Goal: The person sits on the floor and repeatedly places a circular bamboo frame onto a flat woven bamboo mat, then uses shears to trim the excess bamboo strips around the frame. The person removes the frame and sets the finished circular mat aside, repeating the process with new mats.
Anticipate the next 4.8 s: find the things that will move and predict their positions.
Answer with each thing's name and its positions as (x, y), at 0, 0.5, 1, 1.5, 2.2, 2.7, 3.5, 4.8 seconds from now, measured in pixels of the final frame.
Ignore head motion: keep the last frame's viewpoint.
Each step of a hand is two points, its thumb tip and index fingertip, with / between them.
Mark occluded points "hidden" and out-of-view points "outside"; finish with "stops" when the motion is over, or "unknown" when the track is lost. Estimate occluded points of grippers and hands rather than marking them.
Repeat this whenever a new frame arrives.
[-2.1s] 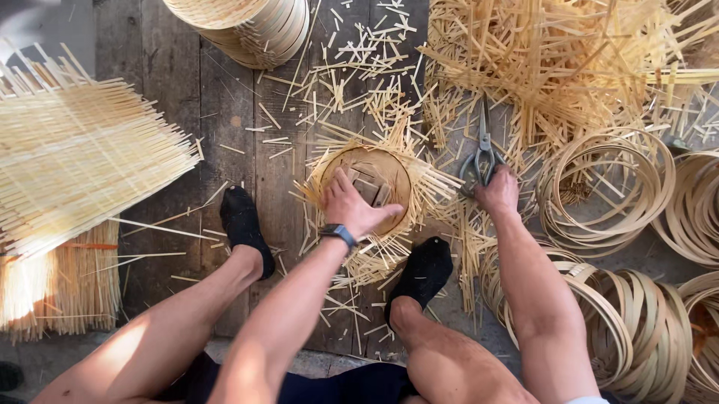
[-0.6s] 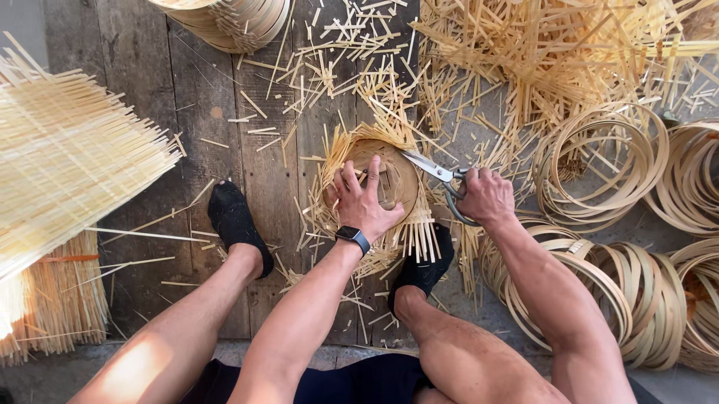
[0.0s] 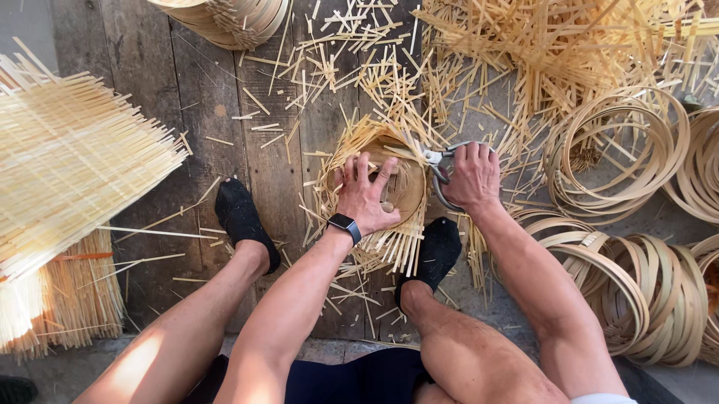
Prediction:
metal shears: (436, 160) (438, 164) (444, 163) (445, 161) (435, 152) (440, 157) (450, 168) (546, 68)
round wooden mold with handle block: (380, 184) (372, 189) (370, 184) (365, 180) (369, 184) (362, 187) (371, 189) (372, 193)
round woven bamboo tray: (380, 186) (372, 191) (370, 186) (365, 182) (369, 184) (362, 187) (371, 189) (372, 193)
bunch of bamboo strip trimmings: (402, 144) (384, 139) (404, 148) (420, 155) (433, 161) (423, 168) (452, 173) hidden
left hand: (390, 215)/(395, 159) (385, 222)/(402, 167) (399, 200)/(360, 158) (386, 202)/(346, 150) (370, 219)/(367, 157) (362, 221)/(369, 157) (370, 224)/(396, 170) (384, 189)/(350, 157)
right hand: (452, 171)/(472, 158) (446, 171)/(463, 159) (455, 165)/(470, 158) (459, 174)/(473, 149) (444, 161)/(461, 143) (454, 163)/(455, 143) (452, 160)/(460, 149) (517, 91)/(520, 89)

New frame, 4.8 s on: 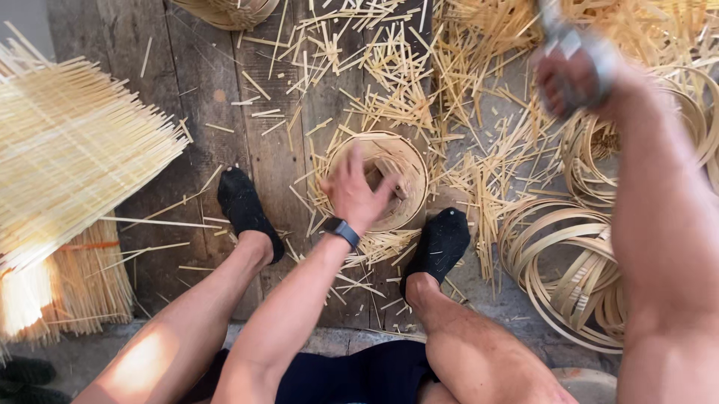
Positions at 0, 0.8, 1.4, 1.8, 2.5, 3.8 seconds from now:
metal shears: (565, 47) (496, 133) stops
round wooden mold with handle block: (377, 182) (387, 191) (390, 183) (391, 169) (401, 171) (495, 142)
round woven bamboo tray: (377, 182) (388, 187) (390, 182) (391, 168) (387, 165) (334, 139)
left hand: (390, 177)/(355, 145) (388, 131)/(380, 119) (349, 166)/(344, 163) (363, 198)/(365, 195) (364, 191)/(350, 156) (391, 150)/(382, 134)
right hand: (533, 73)/(536, 70) (427, 174)/(435, 171) (436, 180)/(432, 180) (426, 193)/(425, 199) (425, 186)/(438, 168) (477, 158)/(547, 131)

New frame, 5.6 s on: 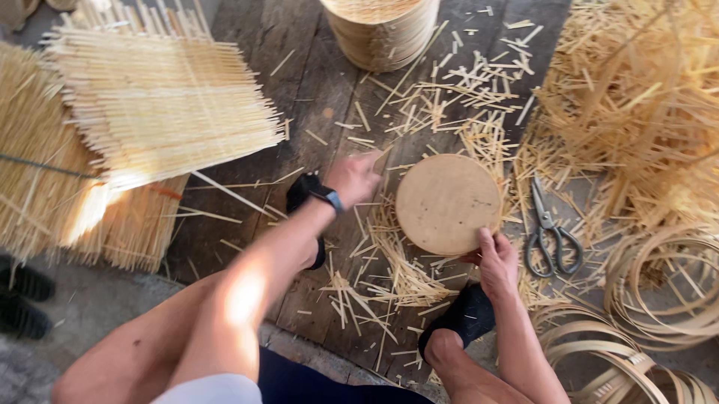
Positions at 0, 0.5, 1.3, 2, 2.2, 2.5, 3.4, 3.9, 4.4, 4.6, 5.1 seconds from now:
square woven bamboo mat: (174, 107) (177, 106) (458, 209) (437, 200) (427, 196) (425, 192) (460, 209) stops
thin bamboo hoop: hidden hidden hidden hidden hidden (691, 280) (607, 255) (506, 251) (475, 293) (471, 336) (457, 307)
left hand: (369, 174)/(372, 155) (210, 142)/(206, 140) (430, 264)/(452, 250) (398, 193)/(394, 183) (396, 194)/(387, 175) (392, 182)/(364, 152) (496, 206)/(518, 217) (439, 183)/(450, 199) (453, 225)/(476, 224) (453, 212)/(461, 262) (441, 193)/(451, 244)
right hand: (484, 231)/(475, 230) (486, 251)/(474, 253) (517, 233)/(506, 224) (495, 228)/(500, 223) (562, 236)/(575, 238) (633, 293)/(632, 291) (647, 356)/(635, 335) (626, 243)/(592, 269) (500, 262)/(525, 240) (453, 264)/(466, 257) (471, 249)/(491, 238)

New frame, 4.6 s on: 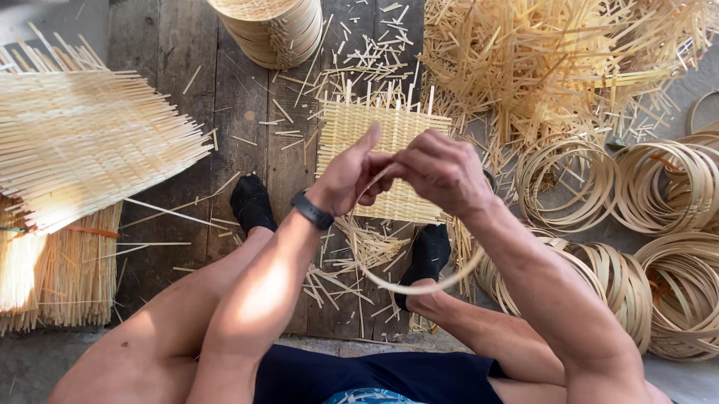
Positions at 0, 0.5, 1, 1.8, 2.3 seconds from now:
thin bamboo hoop: (418, 224) (402, 213) (394, 184) (379, 156) (380, 156)
left hand: (371, 129)/(392, 172) (357, 121)/(380, 165) (355, 126)/(354, 143) (336, 149)/(332, 136) (334, 154)/(328, 148)
right hand: (385, 171)/(393, 160) (396, 159)/(408, 146) (452, 135)/(441, 155) (427, 157)/(432, 149) (427, 156)/(431, 149)

